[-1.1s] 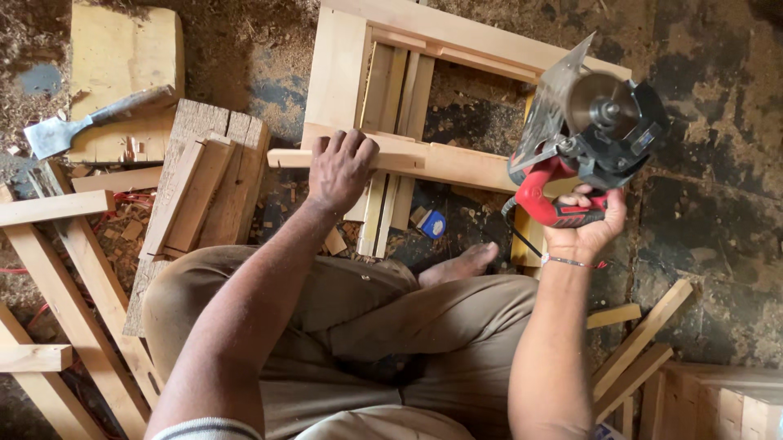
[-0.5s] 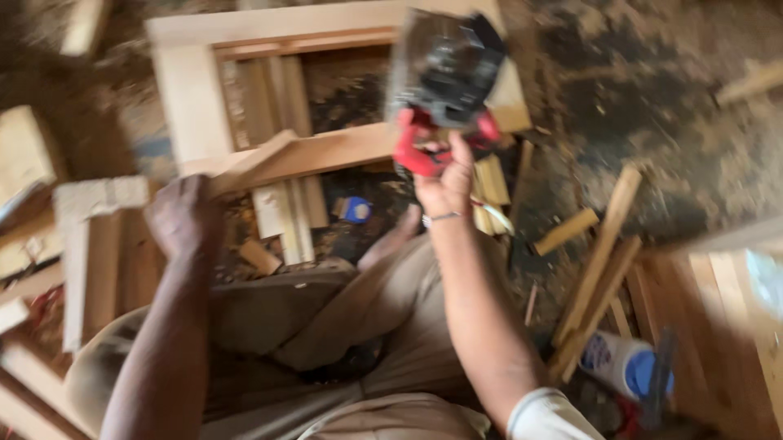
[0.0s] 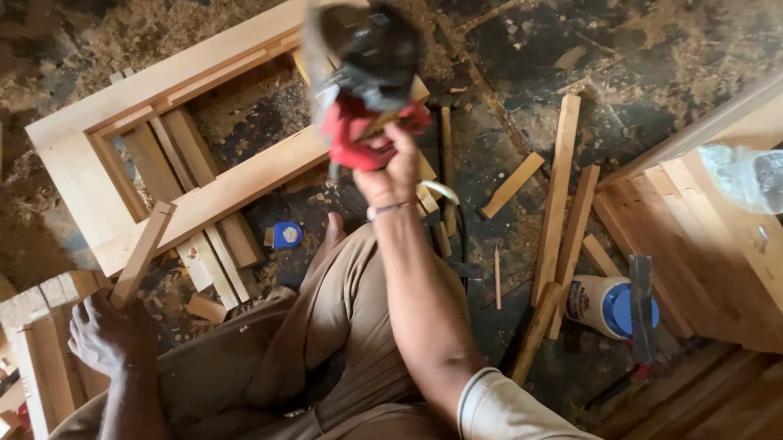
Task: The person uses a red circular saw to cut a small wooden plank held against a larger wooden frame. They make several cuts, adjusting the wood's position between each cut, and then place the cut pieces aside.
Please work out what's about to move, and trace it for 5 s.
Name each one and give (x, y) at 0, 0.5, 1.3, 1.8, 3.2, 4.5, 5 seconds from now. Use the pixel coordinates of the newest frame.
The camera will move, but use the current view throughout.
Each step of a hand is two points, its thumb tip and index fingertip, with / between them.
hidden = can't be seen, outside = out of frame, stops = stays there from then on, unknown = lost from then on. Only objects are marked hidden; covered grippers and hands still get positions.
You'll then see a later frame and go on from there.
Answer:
red circular saw: (365, 86) (514, 117) (468, 144) stops
small narrow wooden plank: (138, 259) (128, 265) outside outside outside (157, 261) (78, 330)
pair of short wooden pieces: (47, 364) (47, 364) (47, 364) (47, 364) (47, 364) (3, 282) outside
left hand: (138, 303)/(111, 304) (131, 302)/(102, 300) outside outside outside (55, 300)/outside outside
right hand: (388, 118)/(389, 111) (526, 122)/(524, 123) (467, 154)/(451, 150) (475, 183)/(454, 186) (111, 264)/(86, 224) (148, 268)/(147, 248) (76, 334)/(73, 324)

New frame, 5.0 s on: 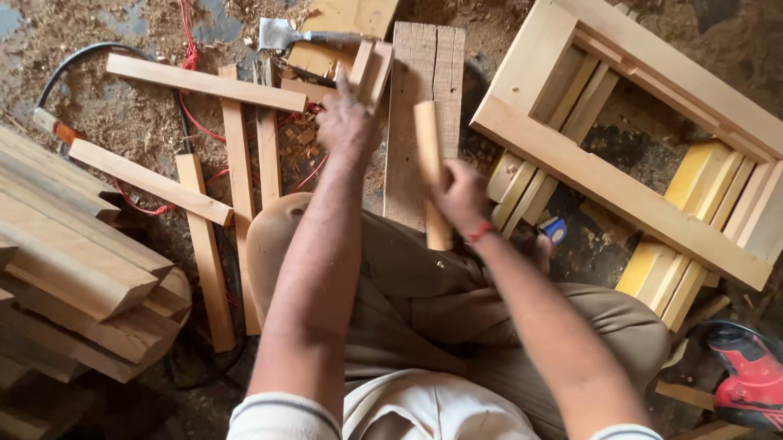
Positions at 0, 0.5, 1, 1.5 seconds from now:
small narrow wooden plank: (432, 175) (444, 115) stops
pair of short wooden pieces: (367, 83) (358, 121) (362, 128) (362, 128)
left hand: (368, 104)/(338, 69) (383, 122)/(372, 105) (452, 160)/(427, 161) (451, 145)/(423, 152)
right hand: (429, 176)/(434, 169) (438, 124)/(453, 114) (498, 181)/(510, 174) (506, 208)/(518, 202)

